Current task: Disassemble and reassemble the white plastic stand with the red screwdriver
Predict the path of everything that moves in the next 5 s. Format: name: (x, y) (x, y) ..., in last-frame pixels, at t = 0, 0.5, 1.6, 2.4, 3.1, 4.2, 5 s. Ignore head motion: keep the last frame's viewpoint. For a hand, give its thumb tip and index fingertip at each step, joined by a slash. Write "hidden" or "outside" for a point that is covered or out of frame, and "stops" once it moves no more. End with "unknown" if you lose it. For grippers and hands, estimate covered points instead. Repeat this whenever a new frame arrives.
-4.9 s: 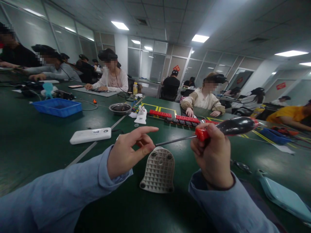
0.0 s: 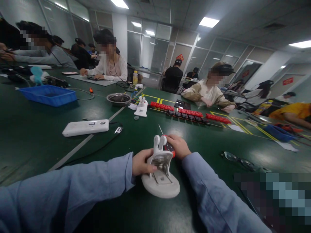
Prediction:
white plastic clip stand base: (161, 175) (156, 185) (155, 181) (166, 129) (177, 138) (151, 181) (151, 182)
small white plastic hinge joint: (159, 143) (159, 157) (182, 143) (184, 144) (187, 146) (165, 147) (156, 161)
left hand: (158, 167)/(166, 155) (149, 177)/(166, 161) (148, 172)/(152, 131) (150, 128)/(159, 125) (143, 124)/(147, 125) (144, 175)/(156, 156) (146, 179)/(155, 156)
right hand: (167, 144)/(162, 138) (169, 134)/(160, 133) (180, 124)/(176, 129) (172, 117)/(173, 115) (183, 119)/(180, 116) (159, 146)/(158, 143) (157, 157)/(145, 142)

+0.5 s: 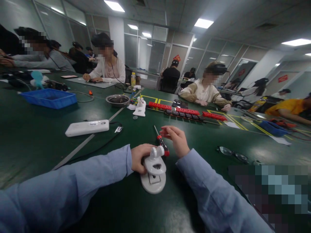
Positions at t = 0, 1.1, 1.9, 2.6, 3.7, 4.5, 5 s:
white plastic clip stand base: (154, 173) (152, 169) (162, 125) (171, 131) (150, 172) (149, 172) (151, 177)
small white plastic hinge joint: (157, 152) (179, 139) (180, 139) (182, 140) (161, 140) (154, 154) (153, 157)
left hand: (148, 170)/(163, 155) (147, 166)/(150, 128) (148, 126)/(157, 123) (141, 123)/(146, 123) (143, 169)/(154, 152) (146, 172)/(153, 152) (119, 98)/(150, 107)
right hand: (166, 130)/(157, 130) (176, 121)/(173, 126) (168, 114)/(169, 112) (178, 116)/(175, 113) (156, 141)/(156, 139) (154, 148)/(143, 136) (143, 135)/(147, 135)

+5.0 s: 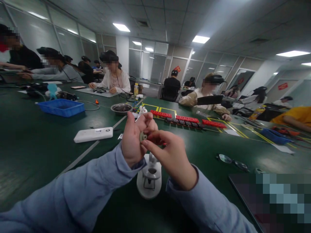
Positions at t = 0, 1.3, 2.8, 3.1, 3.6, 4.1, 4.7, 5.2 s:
red and black screwdriver: (168, 147) (168, 147) (166, 144) (166, 144) (199, 115) (242, 141) (223, 148) (208, 148)
white plastic clip stand base: (150, 178) (151, 175) (153, 167) stops
small white plastic hinge joint: (152, 161) (155, 153) hidden hidden hidden hidden hidden hidden
round metal washer: (143, 137) (178, 139) hidden hidden hidden hidden hidden hidden
left hand: (126, 110)/(150, 118) (150, 165)/(149, 160) (149, 147)/(143, 159) (137, 145)/(135, 138) (139, 140)/(140, 131) (153, 135)/(156, 118) (153, 138)/(158, 121) (153, 135)/(154, 121)
right hand: (144, 141)/(147, 141) (177, 140)/(177, 145) (162, 145)/(162, 144) (166, 149)/(168, 145) (196, 120)/(195, 115) (259, 128)/(241, 132) (232, 138)/(221, 139) (214, 140)/(204, 138)

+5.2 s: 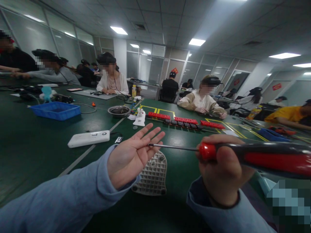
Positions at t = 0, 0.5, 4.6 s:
red and black screwdriver: (210, 152) (210, 142) hidden
white plastic clip stand base: (151, 175) (151, 175) (142, 170)
left hand: (151, 139)/(152, 124) (147, 133)/(155, 128) (129, 164)/(148, 166)
right hand: (217, 145)/(205, 143) (218, 133)/(206, 135) unknown

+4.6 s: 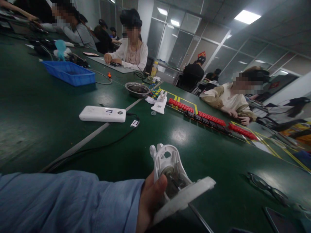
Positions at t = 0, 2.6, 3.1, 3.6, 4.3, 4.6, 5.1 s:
red and black screwdriver: hidden outside (290, 211) (238, 142) (193, 155) (203, 160) (203, 160)
white plastic clip stand base: (176, 184) hidden (171, 184) (178, 177) (170, 194) (169, 192) (168, 186)
small white plastic hinge joint: (155, 152) hidden hidden (179, 147) (181, 171) (204, 190) hidden
round metal washer: (168, 173) hidden hidden (179, 172) hidden hidden hidden

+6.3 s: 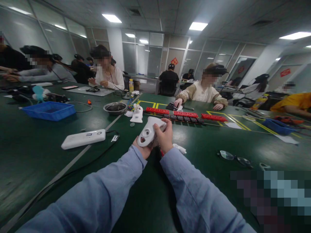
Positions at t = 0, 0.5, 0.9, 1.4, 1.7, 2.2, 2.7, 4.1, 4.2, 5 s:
white plastic clip stand base: (151, 132) (170, 120) (156, 164) (151, 208) (151, 208) (151, 208) (152, 203) (147, 210) stops
small white plastic hinge joint: (180, 150) (180, 150) (180, 150) (180, 150) (174, 145) (167, 165) (156, 177) (151, 184) stops
left hand: (142, 133)/(147, 129) (141, 138)/(142, 139) unknown
right hand: (155, 125)/(161, 121) (181, 110)/(186, 109) (163, 144)/(166, 140) (163, 163)/(166, 162) (171, 147)/(172, 144) (163, 149)/(167, 151) (145, 179)/(148, 172) (157, 160)/(150, 158) (145, 160)/(140, 151) (175, 138)/(171, 135)

